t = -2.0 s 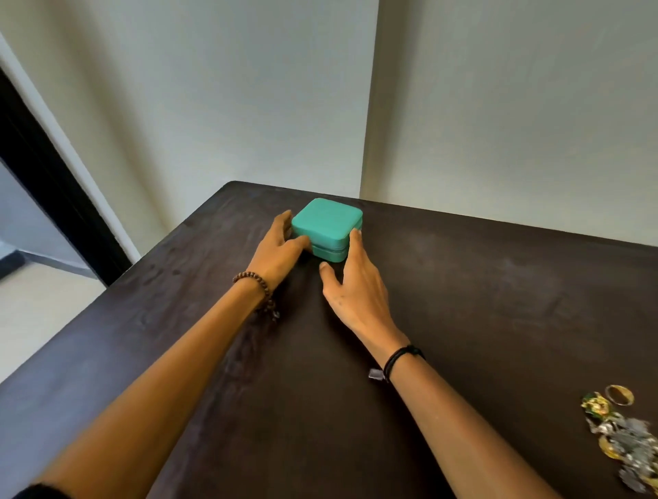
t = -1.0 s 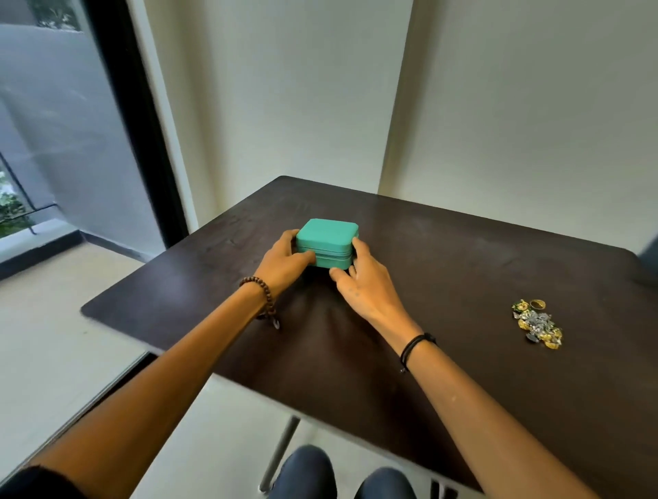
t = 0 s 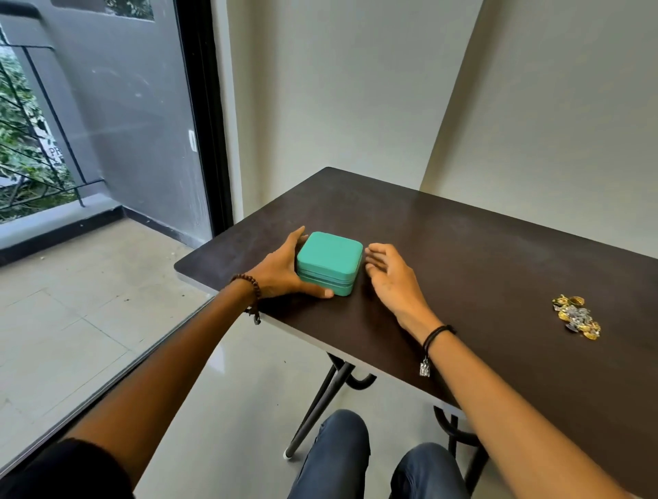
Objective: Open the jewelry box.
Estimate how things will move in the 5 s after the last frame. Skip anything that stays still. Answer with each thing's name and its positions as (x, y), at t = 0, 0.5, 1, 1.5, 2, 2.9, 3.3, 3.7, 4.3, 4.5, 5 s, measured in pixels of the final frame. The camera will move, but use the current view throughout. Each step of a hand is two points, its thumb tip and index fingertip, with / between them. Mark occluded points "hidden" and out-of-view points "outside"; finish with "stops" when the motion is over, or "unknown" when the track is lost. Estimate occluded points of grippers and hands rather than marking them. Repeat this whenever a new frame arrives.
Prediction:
teal jewelry box: (330, 262) (329, 263) (330, 262) (330, 260) (327, 257) (327, 280) (331, 262) (331, 261) (311, 259) (313, 259) (316, 246)
left hand: (330, 292)/(305, 228) (330, 288)/(321, 235) (333, 286)/(319, 235) (333, 285)/(318, 234) (330, 285)/(317, 233) (324, 289)/(299, 231) (325, 283)/(287, 223) (324, 284)/(298, 224) (304, 290)/(301, 238) (304, 289)/(302, 234) (312, 287)/(296, 206)
right hand: (369, 266)/(368, 247) (350, 251)/(345, 241) (360, 247)/(352, 247) (360, 284)/(355, 281) (338, 290)/(334, 280) (292, 254)/(284, 246) (299, 233)/(308, 223) (318, 231)/(334, 230) (331, 291)/(329, 243) (334, 265)/(334, 236) (346, 215)/(342, 230)

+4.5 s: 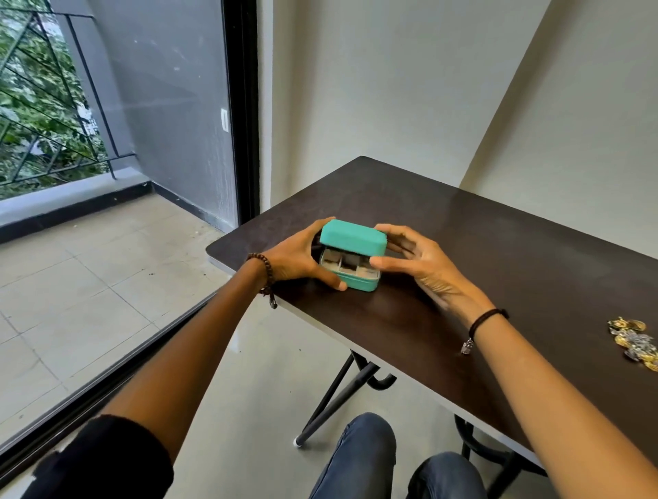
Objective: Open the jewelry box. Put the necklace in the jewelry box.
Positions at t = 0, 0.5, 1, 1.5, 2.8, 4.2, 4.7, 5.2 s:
teal jewelry box: (353, 254) (358, 243) (358, 242) (359, 242) (359, 242) (356, 237) stops
gold heart pendant necklace: hidden (371, 245) (371, 245) (372, 243) (393, 225) (542, 271) (556, 279) (561, 286)
left hand: (339, 285)/(339, 227) (349, 283)/(337, 197) (345, 282)/(337, 214) (345, 282)/(338, 214) (349, 272)/(333, 205) (566, 175)/(582, 193) (616, 170)/(627, 191) (568, 240)/(557, 220)
right hand: (375, 263)/(375, 231) (389, 210)/(382, 225) (385, 220)/(389, 223) (378, 222)/(375, 229) (393, 189)/(395, 187) (558, 240)/(553, 238) (643, 188)/(611, 197) (600, 205)/(590, 210)

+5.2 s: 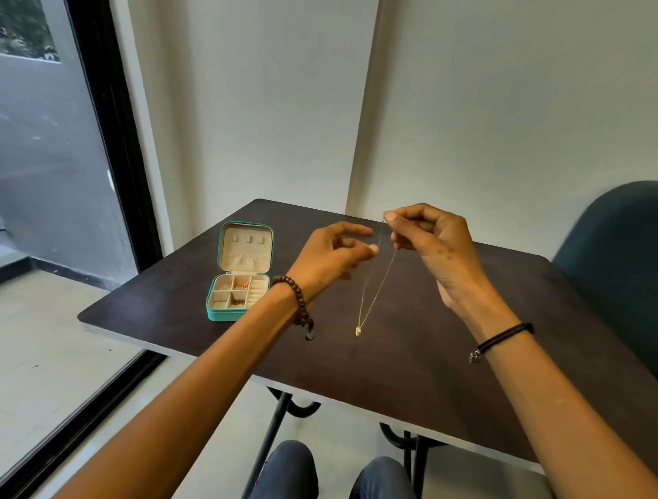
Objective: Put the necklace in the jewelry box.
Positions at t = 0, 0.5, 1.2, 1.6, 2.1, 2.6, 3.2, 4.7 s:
gold heart pendant necklace: (375, 280) (406, 289) (401, 294) (397, 300) (397, 296) (392, 298) stops
rose gold pendant necklace: (241, 284) (241, 284) (241, 284) (241, 284) (241, 284) (241, 284) (239, 283) (310, 274)
left hand: (378, 244)/(374, 231) (397, 248)/(396, 248) (400, 259)/(397, 260) (398, 268)/(395, 267) (383, 274)/(385, 269) (318, 273)/(320, 265) (211, 274)/(212, 268) (287, 269)/(297, 270)
right hand: (389, 216)/(388, 220) (410, 236)/(409, 242) (404, 254)/(406, 259) (398, 267)/(400, 269) (400, 269)/(401, 270) (323, 275)/(324, 274) (238, 274)/(236, 282) (296, 252)/(297, 265)

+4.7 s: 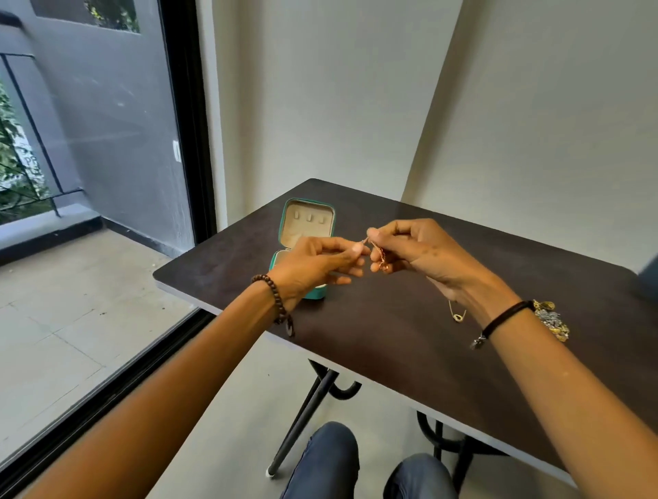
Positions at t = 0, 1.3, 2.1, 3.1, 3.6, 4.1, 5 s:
rose gold pendant necklace: (379, 257) (412, 247) (426, 250) (427, 254) (428, 267) (432, 264) (438, 258)
left hand: (358, 250)/(367, 252) (397, 239)/(406, 251) (400, 250)/(400, 265) (398, 297)/(387, 292) (405, 302)/(405, 296) (411, 297)/(405, 281) (410, 298)/(404, 297)
right hand: (371, 233)/(369, 247) (447, 209)/(450, 216) (449, 172)/(459, 192) (454, 193)/(449, 193) (448, 212)/(449, 213) (442, 199)/(441, 204) (452, 190)/(452, 194)

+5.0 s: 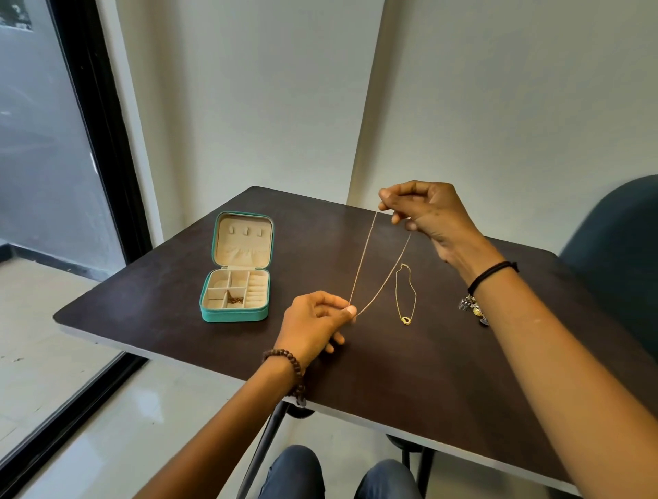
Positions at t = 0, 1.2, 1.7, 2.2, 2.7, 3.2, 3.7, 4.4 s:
rose gold pendant necklace: (377, 264) (368, 287) (364, 292) stops
left hand: (354, 308)/(348, 307) (373, 312)/(365, 315) (353, 295)/(345, 300) (225, 269)/(228, 270) (200, 279)/(201, 280) stops
right hand: (384, 193)/(386, 198) (361, 252)/(358, 250) (351, 253)/(349, 251) (260, 275)/(258, 273) (216, 281)/(228, 293) (230, 278)/(232, 290) (217, 281)/(238, 286) (220, 287)/(236, 292)

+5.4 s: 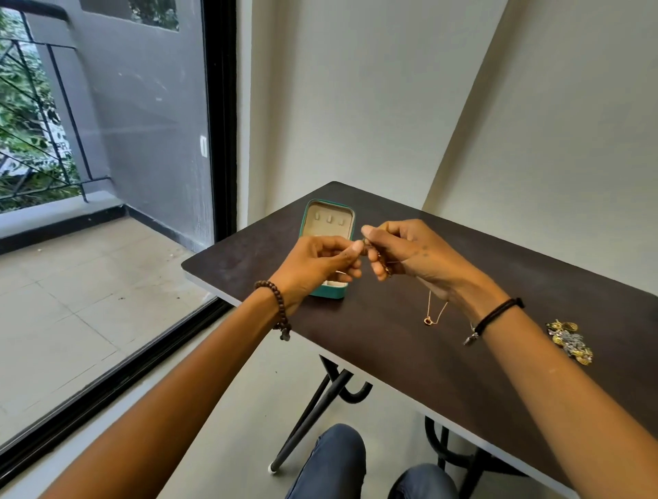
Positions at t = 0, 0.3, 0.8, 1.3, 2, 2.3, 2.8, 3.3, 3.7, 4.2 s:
thin dark gold chain necklace: (376, 259) (387, 252) (419, 245) (424, 249) (428, 258) (429, 247) (434, 247) (429, 270) (420, 270) (428, 275)
left hand: (358, 247)/(364, 254) (378, 228)/(380, 238) (409, 222)/(407, 238) (393, 225)/(403, 259) (405, 250)/(403, 257) (405, 221)/(396, 244) (405, 206)/(396, 237) (402, 214)/(396, 239) (390, 206)/(382, 233) (401, 170)/(430, 190)
right hand: (366, 229)/(362, 250) (398, 253)/(387, 257) (441, 274)/(436, 265) (467, 239)/(458, 238) (485, 227)/(484, 232) (488, 228)/(488, 232) (506, 232)/(510, 238) (503, 227)/(502, 232) (502, 227)/(492, 226) (480, 243)/(472, 240)

